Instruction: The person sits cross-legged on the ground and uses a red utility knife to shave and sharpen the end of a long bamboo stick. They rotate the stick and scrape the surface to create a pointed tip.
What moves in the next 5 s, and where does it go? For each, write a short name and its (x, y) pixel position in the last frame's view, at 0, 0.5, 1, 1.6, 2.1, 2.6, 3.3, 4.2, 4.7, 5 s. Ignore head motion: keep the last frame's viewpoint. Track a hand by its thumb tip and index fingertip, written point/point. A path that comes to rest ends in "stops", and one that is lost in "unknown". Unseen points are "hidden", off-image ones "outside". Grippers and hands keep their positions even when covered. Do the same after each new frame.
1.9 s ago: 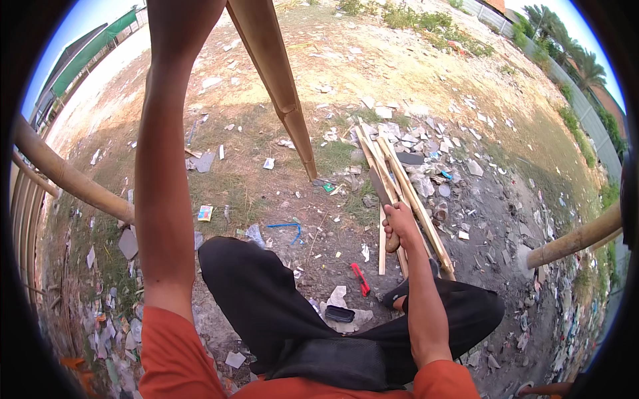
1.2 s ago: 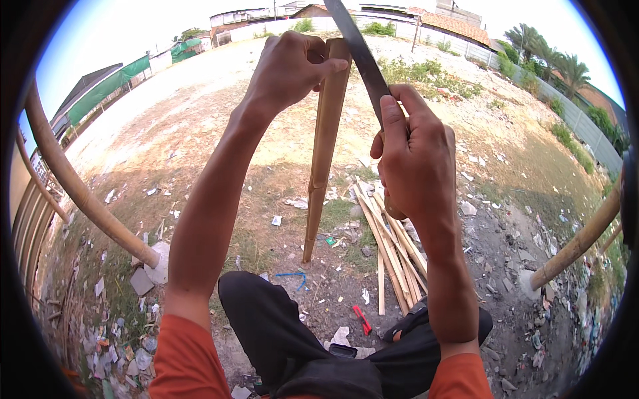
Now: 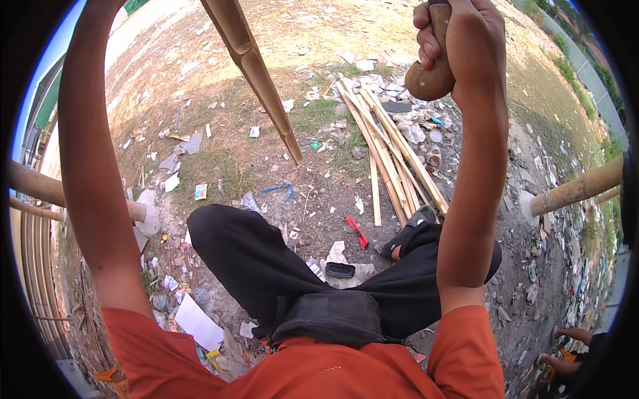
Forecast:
red utility knife: (357, 232) (357, 232) (357, 232) (357, 232) (357, 232) (361, 229) (337, 145) (313, 163) (297, 178) (299, 180)
machete with wooden handle: (437, 35) (431, 157) (392, 196) (393, 186) (406, 163) (410, 179) stops
wide split bamboo piece: (305, 68) (313, 78) (355, 110) (311, 92) stops
long narrow bamboo strip: (375, 185) (375, 185) (375, 185) (374, 164) (364, 88) (282, 93) (237, 136) (235, 144) stops
right hand: outside (422, 157)/(421, 164) (377, 215)/(387, 214) (378, 193)/(380, 197) (404, 169)/(400, 178) (364, 238)/(368, 232) (351, 160)/(353, 159) (324, 187)/(330, 193) (304, 202)/(312, 198) (319, 201)/(325, 198)

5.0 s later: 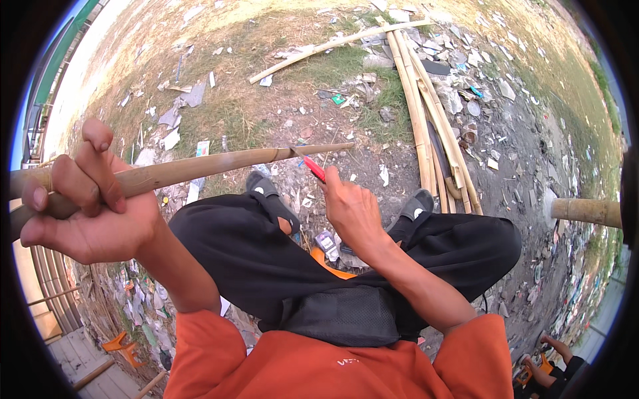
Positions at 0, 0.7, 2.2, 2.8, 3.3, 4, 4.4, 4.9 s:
red utility knife: (316, 170) (315, 188) (336, 181) (348, 178) (356, 139) (282, 196) (330, 201) (294, 196)
long narrow bamboo strip: (215, 164) (232, 175) (230, 196) (232, 173) (217, 170) (214, 187) (208, 192) (225, 193)
left hand: (27, 233)/(48, 210) (76, 189)/(153, 165) (106, 244)/(176, 204) (143, 177)/(194, 171) (119, 164)/(173, 171) (137, 173)/(190, 185) (153, 171)/(204, 185) (155, 189)/(210, 194)
right hand: (338, 187)/(346, 184) (313, 194)/(326, 195) (337, 186)/(347, 192) (342, 177)/(350, 183) (354, 146)/(356, 159) (281, 204)/(294, 202) (328, 203)/(336, 206) (290, 207)/(303, 203)

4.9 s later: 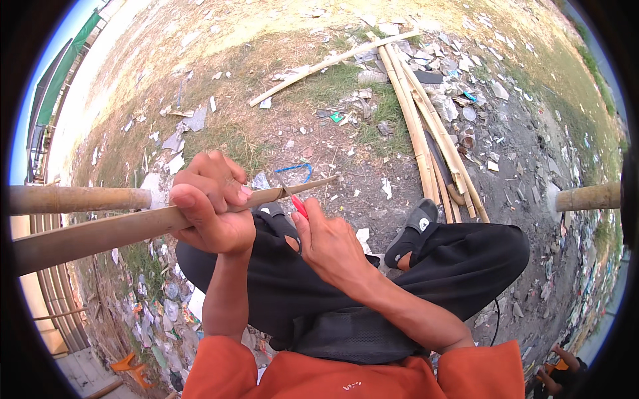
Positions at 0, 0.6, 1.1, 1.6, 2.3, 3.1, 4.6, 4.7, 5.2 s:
red utility knife: (300, 206) (310, 205) (305, 209) (294, 203) (301, 199) (319, 199) (348, 189) (351, 199) (351, 158)
long narrow bamboo strip: (235, 202) (230, 202) (240, 209) (227, 197) (243, 199) (258, 197) (237, 147) (226, 161) (250, 156)
left hand: (170, 196)/(220, 205) (179, 196)/(229, 201) (174, 216)/(227, 213) (156, 177)/(203, 192) (163, 191)/(212, 196) (167, 217)/(220, 203) (163, 134)/(219, 144) (162, 150)/(219, 159) (207, 142)/(264, 155)
right hand: (297, 220)/(309, 217) (309, 217)/(319, 215) (311, 219)/(321, 216) (293, 215)/(304, 213) (305, 208)/(314, 206) (320, 205)/(328, 202) (345, 189)/(351, 190) (347, 201)/(354, 200) (348, 165)/(354, 169)

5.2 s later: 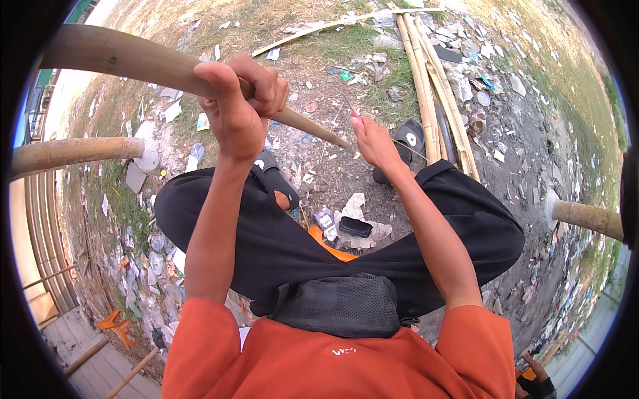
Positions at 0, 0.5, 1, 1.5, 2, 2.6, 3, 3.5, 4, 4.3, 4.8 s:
red utility knife: (355, 117) (316, 161) (309, 164) (317, 163) (304, 173) (335, 166) (293, 175) (324, 173) (290, 167) (301, 168) (306, 167)
long narrow bamboo strip: (245, 92) (237, 136) (243, 154) (250, 154) (256, 158) (238, 151) (237, 160) (240, 158) (244, 160) (241, 165) (248, 153)
left hand: (197, 72)/(262, 94) (173, 126)/(234, 134) (174, 150)/(234, 150) (186, 159)/(249, 157) (189, 175)/(258, 169) (190, 150)/(255, 155) (242, 173)/(268, 142) (242, 170)/(265, 148) (236, 135)/(246, 149) (240, 118)/(252, 147) (247, 107)/(259, 136)
right hand: (352, 123)/(357, 129) (314, 170)/(322, 169) (309, 173)/(319, 167) (315, 174)/(324, 170) (306, 180)/(317, 179) (336, 169)/(345, 168) (292, 190)/(305, 183) (319, 185)/(328, 183) (292, 180)/(304, 174) (300, 180)/(310, 174) (305, 177)/(316, 172)

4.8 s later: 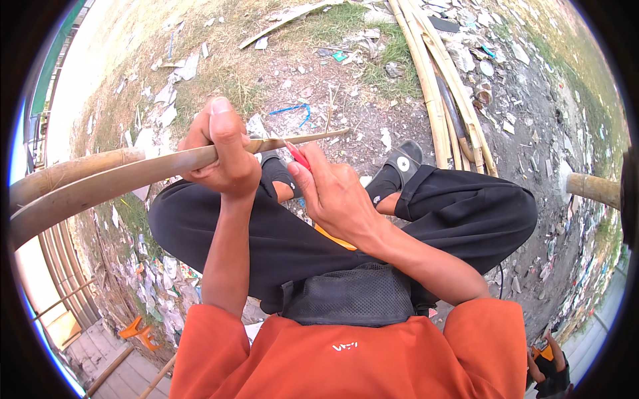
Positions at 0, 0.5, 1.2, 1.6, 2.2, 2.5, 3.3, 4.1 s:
red utility knife: (298, 157) (337, 155) (283, 170) (298, 160) (329, 137) (338, 135) (297, 117) (303, 119)
long narrow bamboo strip: (225, 152) (215, 159) (219, 164) (212, 156) (214, 135) (213, 145) (142, 110) (152, 109)
left hand: (216, 102)/(237, 131) (201, 112)/(225, 132) (216, 119)/(231, 150) (212, 113)/(233, 141) (208, 100)/(233, 124) (213, 103)/(238, 127) (130, 60)/(162, 89) (151, 74)/(171, 100)
right hand: (298, 167)/(310, 161) (332, 158)/(344, 156) (285, 185)/(301, 179) (298, 174)/(312, 171) (329, 148)/(339, 146) (336, 138)/(345, 139) (298, 124)/(304, 122) (301, 125)/(305, 126)

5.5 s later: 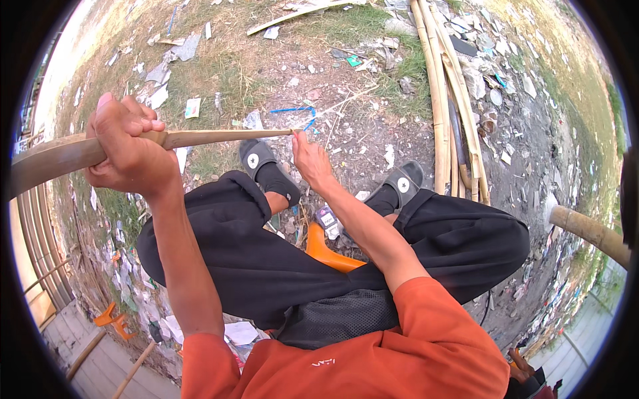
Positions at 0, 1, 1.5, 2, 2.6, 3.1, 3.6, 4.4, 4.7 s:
red utility knife: (295, 137) (247, 180) (259, 160) (309, 143) (326, 159) (250, 190) (259, 169) (250, 117) (254, 123)
long narrow bamboo strip: (145, 142) (136, 181) (153, 187) (144, 182) (142, 166) (151, 205) (154, 188) (137, 57) (119, 78)
left hand: (109, 97)/(129, 127) (85, 191)/(168, 156) (82, 205)/(164, 162) (90, 189)/(174, 162) (80, 174)/(150, 155) (119, 174)/(171, 184) (124, 129)/(172, 168) (104, 46)/(178, 62) (96, 74)/(167, 85)
right hand: (295, 141)/(302, 141) (246, 196)/(255, 185) (261, 172)/(270, 161) (305, 152)/(314, 149) (307, 135)/(308, 147) (249, 205)/(265, 198) (258, 181)/(272, 176) (243, 128)/(257, 129) (253, 133)/(264, 131)

